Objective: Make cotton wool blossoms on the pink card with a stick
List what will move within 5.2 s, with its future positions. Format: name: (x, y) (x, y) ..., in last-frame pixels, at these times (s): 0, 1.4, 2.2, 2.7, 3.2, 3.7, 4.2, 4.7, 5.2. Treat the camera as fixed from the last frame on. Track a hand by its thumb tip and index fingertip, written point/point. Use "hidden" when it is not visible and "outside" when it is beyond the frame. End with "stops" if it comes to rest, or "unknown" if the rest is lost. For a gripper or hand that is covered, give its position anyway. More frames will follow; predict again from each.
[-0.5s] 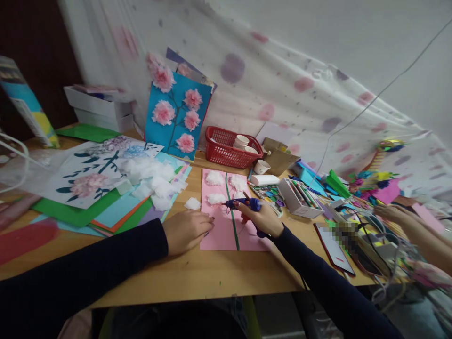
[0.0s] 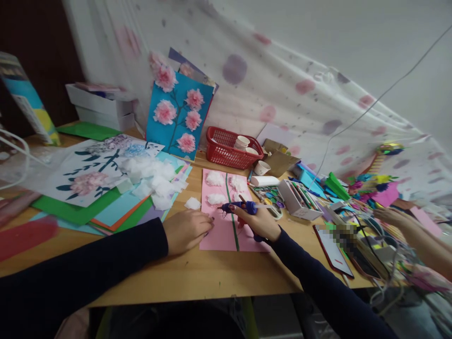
blue hot glue gun: (245, 209) (262, 203) (315, 234) (316, 238) stops
thin wooden stick: (243, 200) hidden (320, 226) (324, 229) (330, 232) (329, 236) (299, 217) (265, 197) (250, 203)
wispy cotton wool tuft: hidden hidden hidden hidden hidden hidden hidden (204, 191) (221, 203)
left hand: (207, 232)/(214, 231) (206, 231)/(215, 230) (196, 199)/(190, 196) (194, 199)/(194, 195) (197, 203)/(194, 200) (196, 202)/(195, 200) (193, 198)/(195, 196) (204, 190)/(201, 189) (225, 205)/(221, 192)
right hand: (233, 206)/(237, 220) (248, 202)/(255, 218) (307, 225)/(302, 236) unknown

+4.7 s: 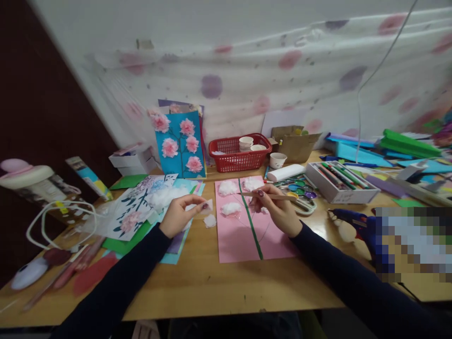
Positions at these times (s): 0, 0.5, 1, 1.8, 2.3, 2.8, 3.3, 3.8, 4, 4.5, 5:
thin wooden stick: (267, 196) (253, 206) (255, 205) (250, 209) (252, 206) (259, 202) (258, 200) (259, 202) (257, 202) (254, 202) (267, 197)
wispy cotton wool tuft: (208, 205) (227, 213) (229, 213) (228, 216) (226, 214) (234, 208) (237, 208) (237, 208) (235, 209) (235, 210) (231, 209)
left hand: (206, 205)/(206, 204) (229, 214)/(226, 202) (227, 215)/(224, 203) (228, 223)/(225, 202) (228, 220)/(222, 200) (232, 209)/(222, 183) (238, 210)/(239, 179) (236, 209)/(238, 179) (236, 208)/(239, 180) (236, 207)/(240, 182) (221, 194)/(228, 185)
right hand: (261, 193)/(258, 197) (253, 200)/(249, 208) (252, 200)/(250, 206) (249, 203)/(247, 211) (253, 199)/(249, 207) (257, 195)/(252, 205) (252, 196)/(253, 207) (256, 196)/(255, 207) (252, 199)/(254, 209) (250, 200)/(251, 210) (266, 191)/(257, 200)

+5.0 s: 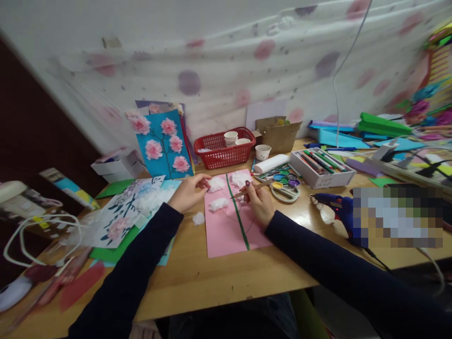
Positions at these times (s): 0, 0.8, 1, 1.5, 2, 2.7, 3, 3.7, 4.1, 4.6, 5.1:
thin wooden stick: (251, 189) (248, 191) (247, 192) (240, 195) (235, 202) (237, 203) (236, 201) (238, 200) (237, 202) (241, 194) (242, 194)
wispy cotton wool tuft: hidden hidden hidden (199, 199) (213, 208) (217, 206) (217, 206) (219, 207) (218, 208) (218, 206) (226, 204)
left hand: (207, 191)/(213, 181) (197, 210)/(196, 208) (196, 212)/(195, 211) (198, 198)/(192, 195) (212, 211)/(209, 197) (214, 211)/(211, 197) (217, 213)/(214, 199) (217, 215)/(214, 199) (217, 221)/(216, 200) (215, 213)/(212, 199) (224, 206)/(222, 187)
right hand: (248, 183)/(242, 193) (246, 184)/(241, 195) (246, 185)/(240, 195) (239, 191)/(234, 197) (232, 199)/(228, 205) (237, 194)/(232, 204) (235, 195)/(230, 203) (239, 191)/(234, 199) (236, 193)/(232, 203) (241, 187)/(236, 197) (237, 190)/(236, 200)

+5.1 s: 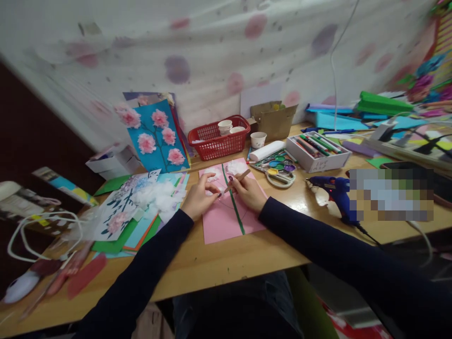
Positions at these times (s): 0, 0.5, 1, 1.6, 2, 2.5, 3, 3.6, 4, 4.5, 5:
small cotton wool piece: (194, 202) (194, 202) (194, 202) (194, 202) (194, 202) (195, 202) (211, 195) (211, 193) (213, 194) (214, 198) (213, 194)
left hand: (219, 194)/(216, 176) (219, 193)/(220, 171) (220, 193)/(223, 172) (194, 183)/(196, 169) (192, 198)/(190, 197) (194, 200)/(191, 198) (208, 197)/(205, 189) (209, 193)/(208, 186) (210, 197)/(206, 185) (212, 204)/(211, 185) (208, 198)/(205, 184)
right hand: (231, 178)/(231, 188) (237, 173)/(234, 183) (232, 179)/(233, 189) (234, 175)/(232, 185) (240, 171)/(236, 182) (237, 176)/(232, 186) (229, 182)/(224, 190) (232, 178)/(228, 187) (237, 174)/(232, 183) (231, 180)/(227, 189) (236, 172)/(232, 183)

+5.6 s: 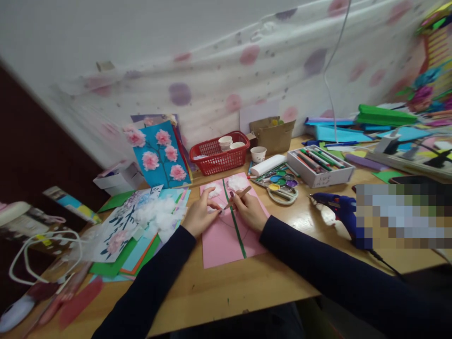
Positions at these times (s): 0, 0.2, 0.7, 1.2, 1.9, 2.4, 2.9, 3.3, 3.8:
thin wooden stick: (236, 198) (238, 198) (236, 199) (233, 200) (240, 196) (238, 197) (232, 200) (228, 207) (226, 208)
wispy cotton wool tuft: hidden hidden hidden hidden hidden hidden (199, 208) (209, 213) (211, 212)
left hand: (218, 211)/(216, 189) (218, 210)/(216, 189) (220, 210)/(219, 189) (218, 211)/(220, 191) (168, 205)/(169, 203) (179, 205)/(178, 207) (195, 210)/(191, 201) (205, 215)/(203, 205) (211, 214)/(208, 207)
right hand: (232, 194)/(230, 204) (233, 193)/(231, 204) (231, 197)/(233, 209) (229, 199)/(231, 208) (237, 189)/(233, 200) (235, 191)/(233, 201) (231, 194)/(227, 202) (223, 201)/(222, 212) (222, 203)/(223, 212)

